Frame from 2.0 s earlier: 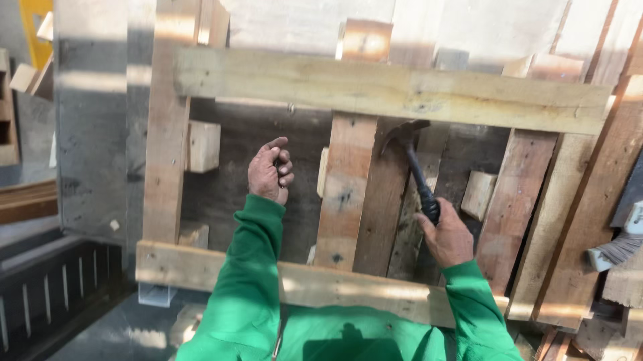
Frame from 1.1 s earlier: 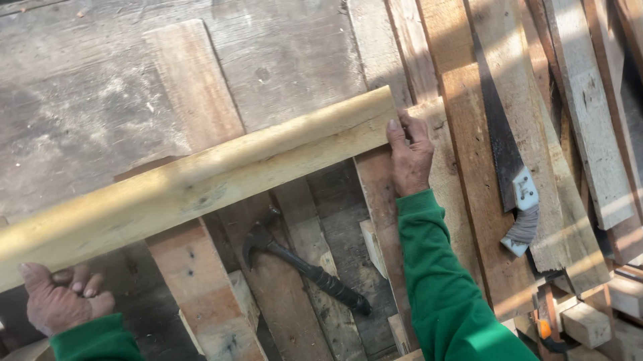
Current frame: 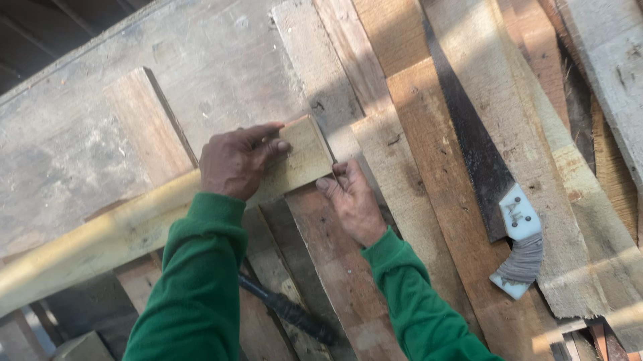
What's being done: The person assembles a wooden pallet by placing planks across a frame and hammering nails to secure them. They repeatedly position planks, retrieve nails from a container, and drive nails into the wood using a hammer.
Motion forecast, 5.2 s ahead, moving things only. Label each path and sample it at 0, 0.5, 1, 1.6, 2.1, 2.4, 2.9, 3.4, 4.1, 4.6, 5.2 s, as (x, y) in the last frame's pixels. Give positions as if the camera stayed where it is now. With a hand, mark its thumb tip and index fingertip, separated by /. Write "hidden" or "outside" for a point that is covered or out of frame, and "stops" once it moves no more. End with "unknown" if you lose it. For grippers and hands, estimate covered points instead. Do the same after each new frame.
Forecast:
long pale yellow plank: (166, 211) (139, 238) (148, 228) (130, 236) (134, 220) (124, 233) (129, 255) (144, 247) (143, 236) (131, 240) (115, 259)
left hand: (287, 143)/(281, 127) (268, 183)/(258, 177) (229, 237)/(215, 206) (222, 224)/(213, 210) (219, 212)/(197, 211) (215, 217)/(194, 226) (235, 262)/(196, 230) (250, 242)/(218, 189) (262, 232)/(235, 165) (288, 195)/(267, 160) (211, 214)/(237, 198)
right hand: (325, 178)/(329, 171) (315, 193)/(320, 163) (320, 185)/(325, 168) (325, 227)/(326, 169) (322, 195)/(321, 174) (318, 201)/(325, 171) (304, 194)/(308, 175) (303, 175)/(310, 155) (310, 173)/(312, 154) (304, 175)/(308, 157) (295, 214)/(309, 184)

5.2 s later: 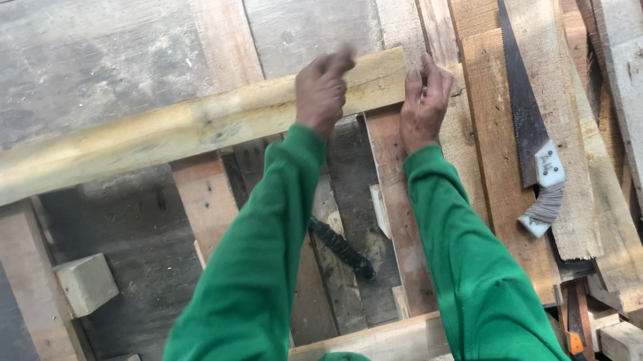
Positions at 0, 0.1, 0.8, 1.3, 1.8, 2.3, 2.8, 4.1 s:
black claw hammer: (327, 237) (327, 237) (326, 201) (416, 199) (461, 147) (456, 139) (485, 103) (620, 114)
long pale yellow plank: (206, 122) (192, 120) (192, 120) (192, 120) (243, 106) (246, 112) (237, 118) (229, 101)
handful of nails: hidden (312, 134) (261, 226) (319, 183) (393, 41) (402, 48) (407, 54) (348, 26)
left hand: (354, 51)/(354, 62) (300, 91)/(327, 104) (258, 199)/(261, 196) (313, 154)/(318, 155) (416, 35)/(411, 29) (422, 44)/(422, 37) (426, 45)/(422, 37) (354, 22)/(347, 14)
right hand: (416, 68)/(421, 54) (398, 126)/(396, 111) (342, 234)/(351, 223) (413, 253)/(415, 248) (473, 186)/(473, 177) (469, 173)/(463, 182) (486, 151)/(479, 165) (520, 140)/(505, 139)

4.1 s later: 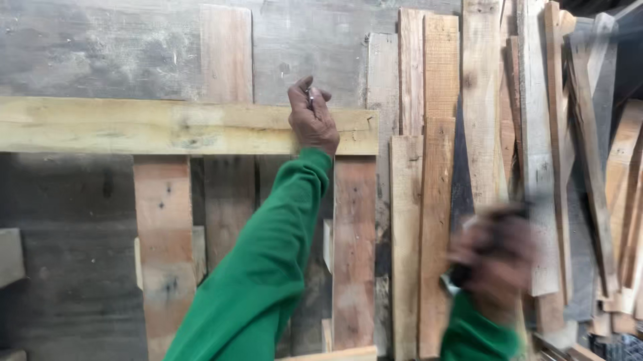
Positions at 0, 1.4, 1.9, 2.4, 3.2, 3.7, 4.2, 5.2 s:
black claw hammer: (497, 226) (348, 212) (353, 164) (166, 252) (22, 228) (27, 208) (7, 173) outside
long pale yellow plank: (181, 128) (167, 117) (167, 117) (199, 144) (218, 133) (187, 135) (187, 130) (188, 136)
handful of nails: (310, 98) hidden hidden hidden hidden outside outside outside
left hand: (316, 97)/(312, 89) (201, 197)/(184, 178) outside outside outside outside outside outside
right hand: (429, 229)/(419, 225) (377, 260)/(384, 243) (369, 215)/(392, 198) (171, 324)/(200, 300) (24, 261)/(32, 267) (21, 276)/(47, 272) (8, 231)/(44, 236) outside

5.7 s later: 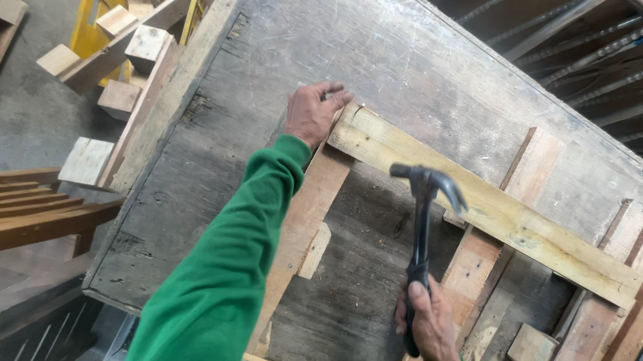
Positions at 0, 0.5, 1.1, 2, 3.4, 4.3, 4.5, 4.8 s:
black claw hammer: (421, 236) (414, 147) (389, 119) (382, 207) (361, 208) (457, 211) (468, 138) (400, 147)
long pale yellow plank: (487, 206) (502, 211) (498, 203) (480, 214) (473, 207) (488, 198) (494, 196) (490, 193)
left hand: (354, 92)/(344, 82) (351, 134)/(340, 129) (350, 133)/(342, 131) (332, 121)/(328, 123) (326, 85)/(321, 96) (319, 81)/(317, 92) stops
right hand: (416, 283)/(405, 290) (440, 209)/(439, 216) (424, 146)/(450, 165) (385, 252)/(393, 250) (394, 249)/(404, 234) (431, 207)/(412, 195) (448, 199)/(431, 198) (420, 183)/(405, 184)

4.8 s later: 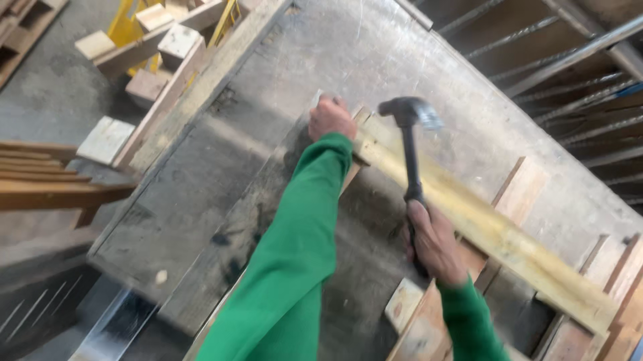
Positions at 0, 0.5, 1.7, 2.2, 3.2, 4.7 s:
black claw hammer: (411, 165) (402, 165) (392, 186) (501, 300) (467, 295) (528, 294)
long pale yellow plank: (482, 223) (484, 219) (479, 222) (473, 219) (473, 219) (461, 213)
handful of nails: hidden hidden hidden (345, 126) (371, 307) (502, 226)
left hand: (339, 102)/(332, 107) (332, 95)/(329, 105) (325, 90)/(322, 106) (344, 112)/(352, 114) (373, 285)/(378, 286) (520, 234)/(518, 228)
right hand: (427, 199)/(411, 200) (414, 207)/(403, 208) (388, 235)/(386, 242) (488, 347)/(472, 331) (476, 333)/(481, 330) (521, 343)/(501, 343)

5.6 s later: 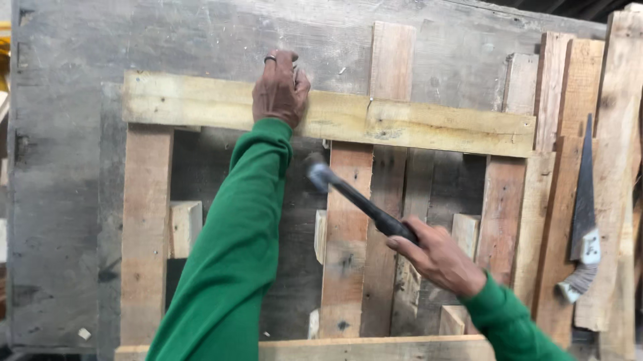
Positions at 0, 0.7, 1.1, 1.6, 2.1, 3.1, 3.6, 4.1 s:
black claw hammer: (362, 204) (612, 205) (468, 163) (413, 152) (405, 159) (547, 352) (551, 299) (551, 299)
long pale yellow plank: (332, 115) (332, 118) (331, 126) (326, 114) (330, 112) (416, 156) (482, 192) hidden
wooden pallet frame: (345, 236) (345, 236) (345, 236) (345, 236) (345, 236) (345, 236) (357, 264) (391, 280)
hand saw with white handle: (585, 216) (585, 216) (585, 216) (585, 216) (585, 216) (585, 216) (585, 216) outside
left hand: (297, 64)/(291, 56) (288, 55)/(285, 51) (288, 57)/(286, 55) (289, 55)/(287, 50) (286, 53)/(286, 47) (381, 319)/(391, 334) (478, 357)/(473, 349) (481, 356)/(472, 352)
right hand: (392, 243)/(395, 241) (538, 211)/(497, 208) (456, 189)/(436, 204) (433, 192)/(424, 203) (408, 198)/(405, 209) outside (584, 296)/(600, 290) (626, 336)/(620, 333)

